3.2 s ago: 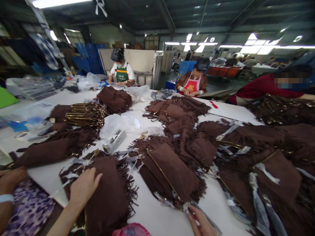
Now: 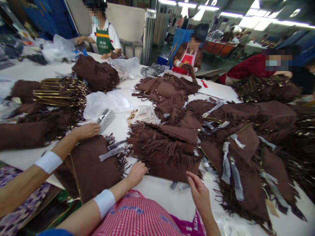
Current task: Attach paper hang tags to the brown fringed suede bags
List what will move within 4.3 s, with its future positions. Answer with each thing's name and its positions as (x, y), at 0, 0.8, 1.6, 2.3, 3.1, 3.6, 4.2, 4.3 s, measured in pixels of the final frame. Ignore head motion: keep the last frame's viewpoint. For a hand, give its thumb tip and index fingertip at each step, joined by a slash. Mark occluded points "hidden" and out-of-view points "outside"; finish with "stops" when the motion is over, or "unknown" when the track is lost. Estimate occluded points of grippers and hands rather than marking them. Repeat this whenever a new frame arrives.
brown fringed suede bag: (168, 169) hidden (156, 185) (154, 187) (147, 186) stops
right hand: (188, 178)/(185, 174) (204, 191)/(197, 180) (187, 219)/(180, 202) (200, 192)/(196, 191) (188, 199)/(182, 192) (177, 184)/(172, 185) (183, 186)/(179, 188) (183, 184)/(179, 184)

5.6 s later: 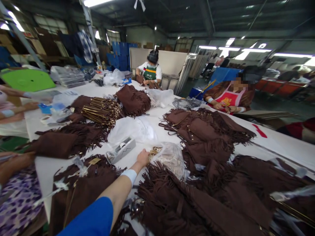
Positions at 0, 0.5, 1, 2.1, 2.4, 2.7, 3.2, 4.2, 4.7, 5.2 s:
left hand: (151, 157)/(150, 155) (147, 152)/(146, 154) outside outside outside outside outside outside outside outside

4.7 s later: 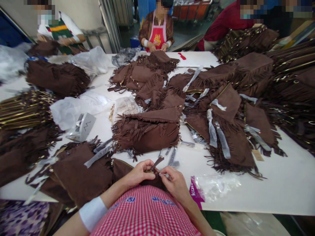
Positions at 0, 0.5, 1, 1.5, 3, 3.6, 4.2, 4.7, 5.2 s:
left hand: (155, 179)/(156, 170) (155, 171)/(167, 162) (159, 180)/(163, 174) (157, 172)/(162, 176) (158, 171)/(160, 171) (158, 170)/(161, 173) (158, 168)/(157, 174) (156, 164)/(155, 169) (159, 167)/(159, 168)
right hand: (162, 175)/(160, 177) (165, 176)/(164, 179) (162, 175)/(163, 174) (165, 173)/(163, 176) (165, 174)/(165, 179) (163, 173)/(163, 178) (162, 171)/(162, 177) (165, 168)/(162, 168) (161, 169)/(161, 177)

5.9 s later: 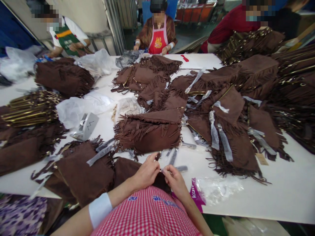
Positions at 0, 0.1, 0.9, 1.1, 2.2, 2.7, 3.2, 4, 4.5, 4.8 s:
brown fringed suede bag: (138, 174) (138, 174) (140, 173) (139, 174) (141, 178) (114, 165) outside outside outside (3, 130)
brown paper hang tag: hidden hidden (169, 168) (165, 171) (133, 183) hidden hidden hidden outside outside
left hand: (158, 168)/(159, 172) (159, 168)/(160, 171) (161, 170)/(164, 166) (164, 174)/(168, 165) (131, 184)/(129, 188) (106, 175)/(110, 172) outside outside outside outside
right hand: (164, 169)/(165, 174) (164, 172)/(164, 170) (170, 171)/(167, 166) (164, 170)/(161, 170) (169, 176)/(162, 175) unknown

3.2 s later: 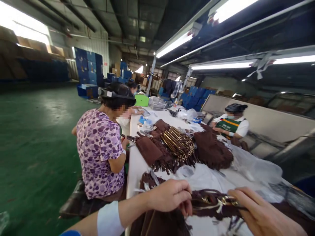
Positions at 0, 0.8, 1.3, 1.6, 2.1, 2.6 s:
brown fringed suede bag: (209, 205) (171, 158) (176, 146) (182, 149) (181, 142) (183, 148)
brown paper hang tag: hidden hidden (178, 147) (175, 150) (147, 147) hidden
left hand: (191, 197)/(191, 201) (166, 146)/(166, 150) (173, 134)/(173, 135) (173, 135)/(174, 137) (157, 143)/(158, 146) (160, 143)/(159, 144)

